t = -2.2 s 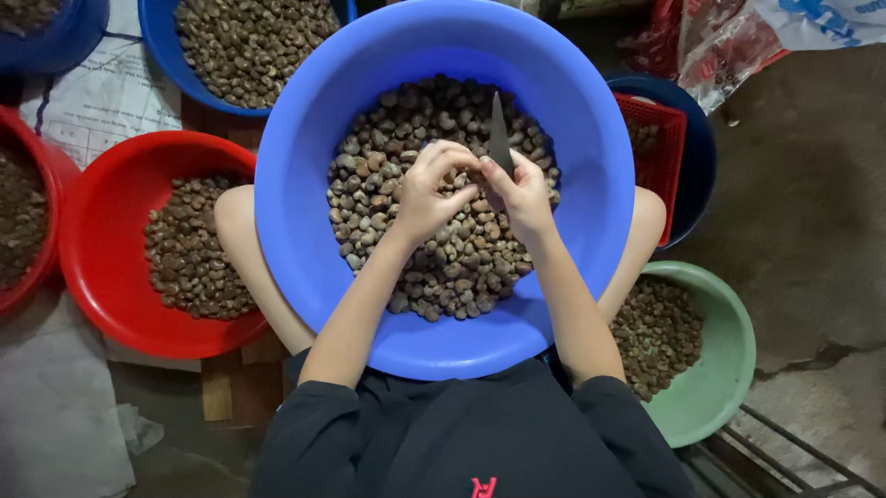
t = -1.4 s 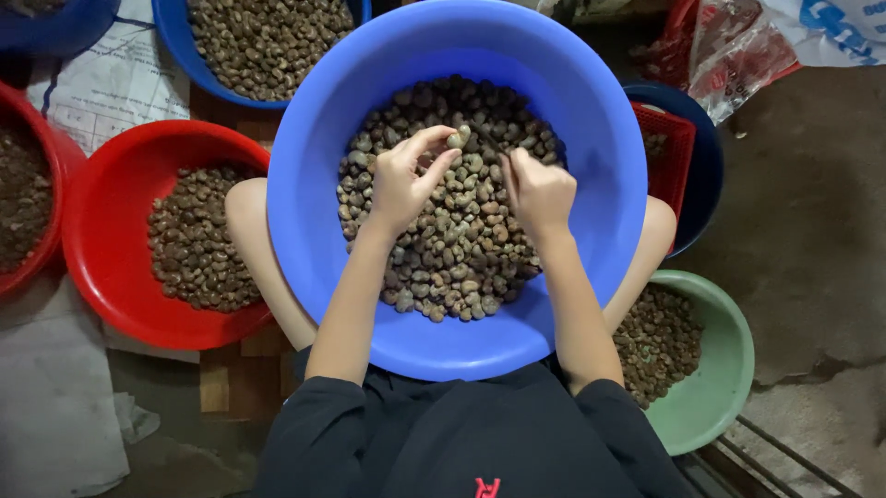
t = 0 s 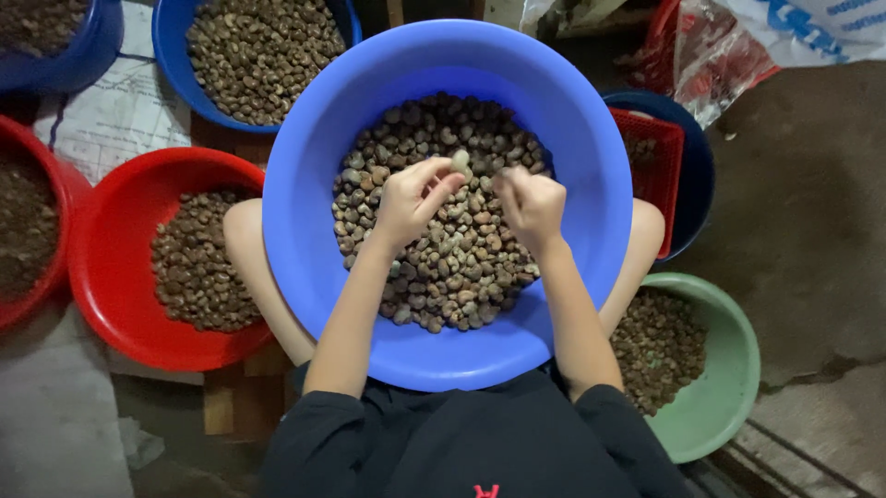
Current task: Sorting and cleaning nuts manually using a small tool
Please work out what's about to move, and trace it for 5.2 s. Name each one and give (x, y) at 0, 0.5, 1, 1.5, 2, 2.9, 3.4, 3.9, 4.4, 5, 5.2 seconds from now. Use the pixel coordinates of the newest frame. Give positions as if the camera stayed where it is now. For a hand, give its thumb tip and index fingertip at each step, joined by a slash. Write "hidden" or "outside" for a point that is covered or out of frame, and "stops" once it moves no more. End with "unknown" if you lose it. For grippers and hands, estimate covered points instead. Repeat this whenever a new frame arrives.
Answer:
small dark knife: (491, 174) (488, 172) (492, 153) (478, 178) (502, 166) (702, 129) (671, 117) (561, 127) (499, 150) (492, 162) (496, 154)
large periwinkle basin of nuts: (447, 205) (447, 205) (447, 205) (447, 205) (447, 205) (468, 188) (473, 191) (453, 201) stops
pale round nut: (460, 160) (463, 170) (480, 195) (464, 177) hidden hidden hidden hidden hidden hidden hidden
left hand: (460, 177)/(462, 169) (460, 183)/(456, 167) (481, 205)/(478, 188) (469, 185)/(462, 175) (491, 201)/(483, 186) (437, 202)/(455, 196) (433, 179)/(409, 169) (499, 226)/(496, 219) (442, 176)/(437, 169) (456, 157)/(463, 147) (460, 166)/(464, 155)
right hand: (498, 178)/(502, 182) (491, 181)/(503, 187) (490, 180)/(479, 186) (483, 183)/(495, 191) (475, 179)/(492, 192) (688, 128)/(688, 125) (654, 117)/(654, 119) (546, 133)/(551, 144) (493, 162)/(507, 162) (497, 170)/(498, 178) (501, 164)/(510, 174)

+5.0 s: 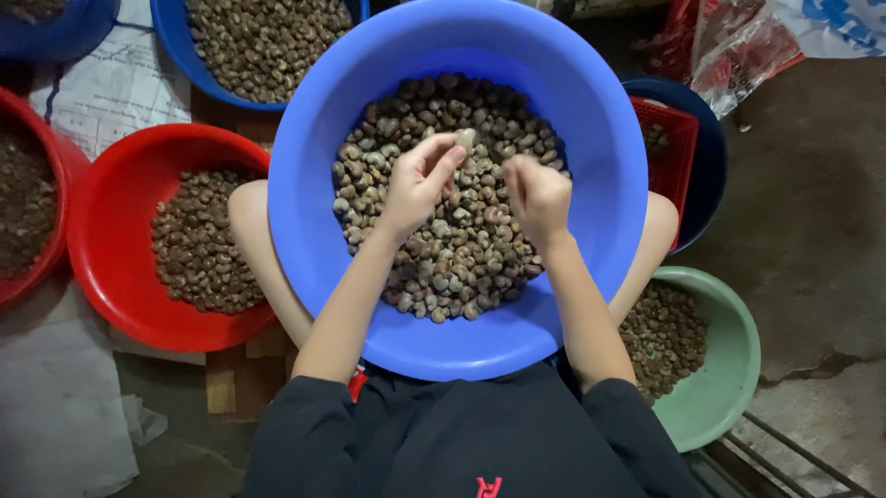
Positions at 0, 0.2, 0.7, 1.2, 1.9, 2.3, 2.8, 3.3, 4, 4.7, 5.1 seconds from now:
small dark knife: (500, 156) (504, 148) (500, 144) (501, 146) (485, 162) (493, 148) (482, 152) (484, 158) (538, 161) (483, 148) (482, 166)
pale greenish nut: (465, 138) (470, 145) (467, 148) (479, 165) (459, 151) (481, 178) (458, 164) (467, 178) hidden hidden hidden
left hand: (463, 151)/(471, 140) (468, 160)/(472, 149) (460, 158)/(472, 149) (484, 188)/(476, 172) (459, 161)/(457, 145) (480, 193)/(479, 176) (463, 176)/(458, 170) (474, 189)/(475, 174) (457, 216)/(459, 209) (473, 193)/(474, 175) (456, 194)/(463, 187)
right hand: (505, 165)/(505, 173) (509, 158)/(518, 170) (509, 155)/(518, 170) (481, 167)/(488, 170) (491, 173)/(501, 188) (486, 170)/(482, 187) (489, 166)/(503, 188) (464, 181)/(472, 181) (513, 154)/(525, 158) (480, 171)/(461, 179) (492, 173)/(498, 179)

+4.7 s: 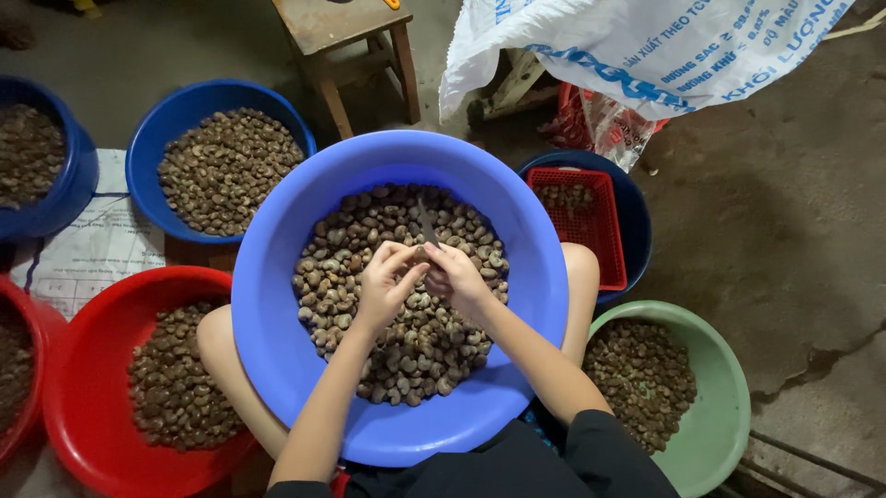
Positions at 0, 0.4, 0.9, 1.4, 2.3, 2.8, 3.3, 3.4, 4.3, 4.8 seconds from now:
small dark knife: (426, 225) (432, 239) (435, 240) (437, 243) (415, 248) (429, 233) (431, 233) (429, 233) (426, 244) (417, 249)
small brown nut: (421, 253) (409, 257) (405, 262) (422, 263) (397, 245) (422, 261) (416, 251) (414, 249) (408, 256) (406, 252)
left hand: (426, 264)/(424, 249) (409, 268)/(414, 261) (411, 270)/(416, 276) (424, 275)/(424, 255) (398, 251)/(395, 240) (428, 270)/(424, 258) (423, 262)/(425, 247) (416, 257)/(421, 250) (411, 264)/(408, 276) (408, 261)/(408, 281)
right hand: (428, 245)/(414, 254) (441, 244)/(448, 247) (446, 248)/(459, 256) (428, 260)/(431, 259) (430, 255)/(440, 262) (429, 254)/(423, 262) (425, 254)/(423, 263) (422, 251)/(419, 260) (435, 246)/(445, 255) (430, 255)/(442, 266)

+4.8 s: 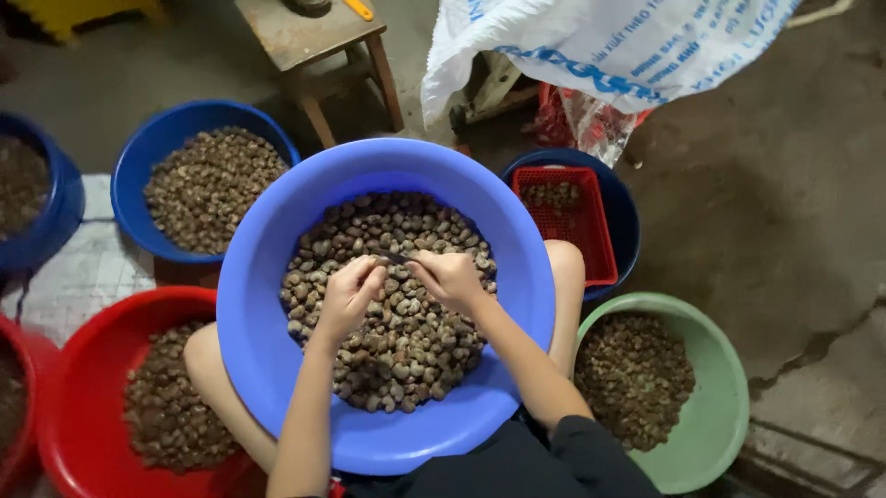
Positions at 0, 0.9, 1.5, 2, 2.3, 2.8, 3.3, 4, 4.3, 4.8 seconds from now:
small dark knife: (395, 257) (516, 217) (416, 244) (413, 243) (408, 242) (416, 236) (404, 248) (404, 245) (407, 233) (404, 256)
left hand: (384, 270)/(386, 291) (408, 297)/(401, 295) (408, 321)/(406, 312) (399, 274)/(399, 260) (402, 278)/(400, 259) (397, 266)/(406, 282) (384, 273)/(392, 290) (401, 286)/(395, 274) (399, 271)/(400, 262) (399, 279)/(392, 274)
right hand: (408, 263)/(421, 273) (482, 211)/(507, 207) (403, 259)/(408, 253) (405, 258)/(408, 257) (402, 261)/(405, 264) (410, 251)/(409, 254) (413, 254)/(433, 266) (401, 262)/(402, 269) (411, 250)/(402, 261) (411, 262)/(428, 270)

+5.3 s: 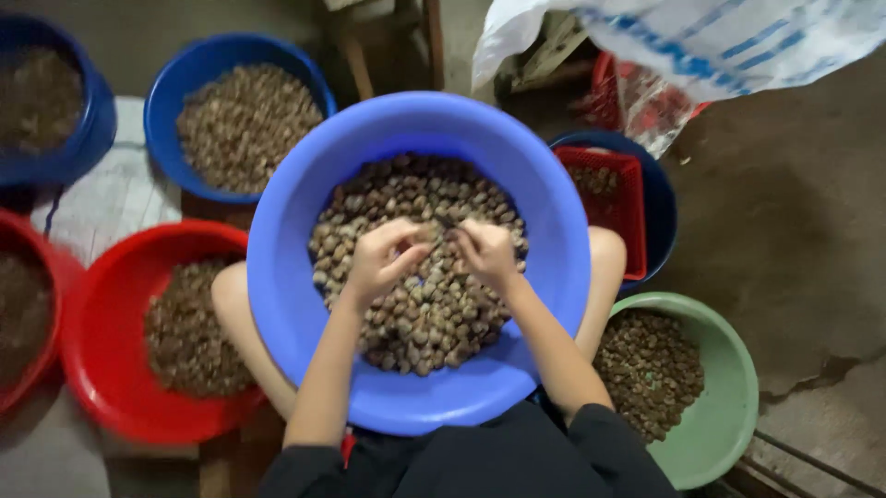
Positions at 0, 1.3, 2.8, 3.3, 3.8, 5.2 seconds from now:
small dark knife: (448, 223) (517, 157) (439, 208) (449, 191) (429, 212) (437, 218)
left hand: (434, 248)/(427, 236) (390, 203)/(404, 204) (421, 221)/(421, 210) (430, 229)/(432, 234) (419, 217)/(428, 225) (425, 232)/(427, 225)
right hand: (455, 230)/(457, 240) (498, 168)/(507, 169) (439, 207)/(449, 224) (435, 208)/(442, 223) (436, 219)/(450, 232) (445, 220)/(459, 232)

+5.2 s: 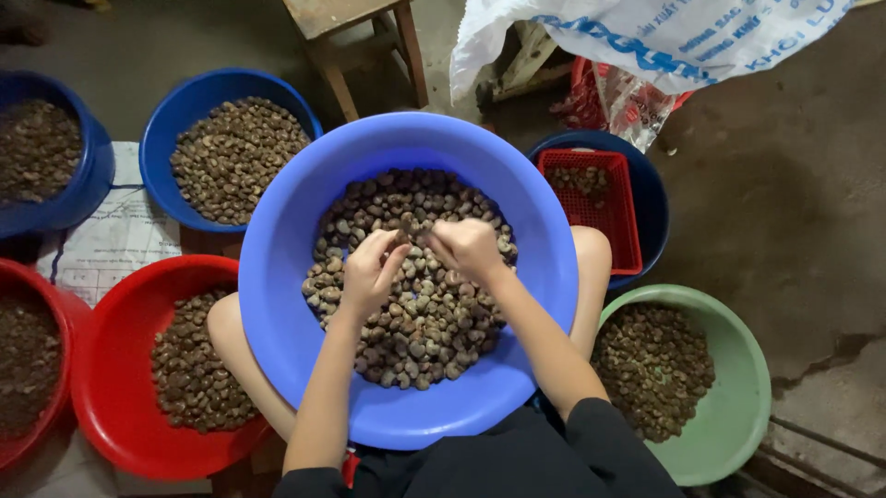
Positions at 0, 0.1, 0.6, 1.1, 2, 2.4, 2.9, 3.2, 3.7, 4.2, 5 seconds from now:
small dark knife: (419, 231) (428, 232) (430, 216) (593, 190) (426, 215) (430, 214) (426, 225) (419, 209) (424, 211) (426, 216) (407, 224)
light brown nut: hidden hidden hidden hidden (412, 230) (400, 225) (392, 229) (402, 235) (414, 242) (410, 239) (385, 228)
left hand: (407, 245)/(409, 238) (408, 245)/(411, 234) (413, 249)/(408, 240) (453, 306)/(453, 291) (410, 246)/(415, 232) (401, 237)/(400, 225) (393, 240)/(390, 228) (405, 244)/(403, 228) (423, 256)/(408, 238) (406, 246)/(417, 241) (379, 237)/(389, 243)
right hand: (426, 232)/(442, 242) (432, 232)/(444, 243) (424, 228)/(434, 247) (563, 181)/(592, 174) (412, 234)/(419, 227) (428, 225)/(426, 228) (433, 229)/(441, 232) (428, 226)/(437, 238) (417, 227)/(424, 242) (414, 232)/(413, 237) (415, 234)/(430, 243)

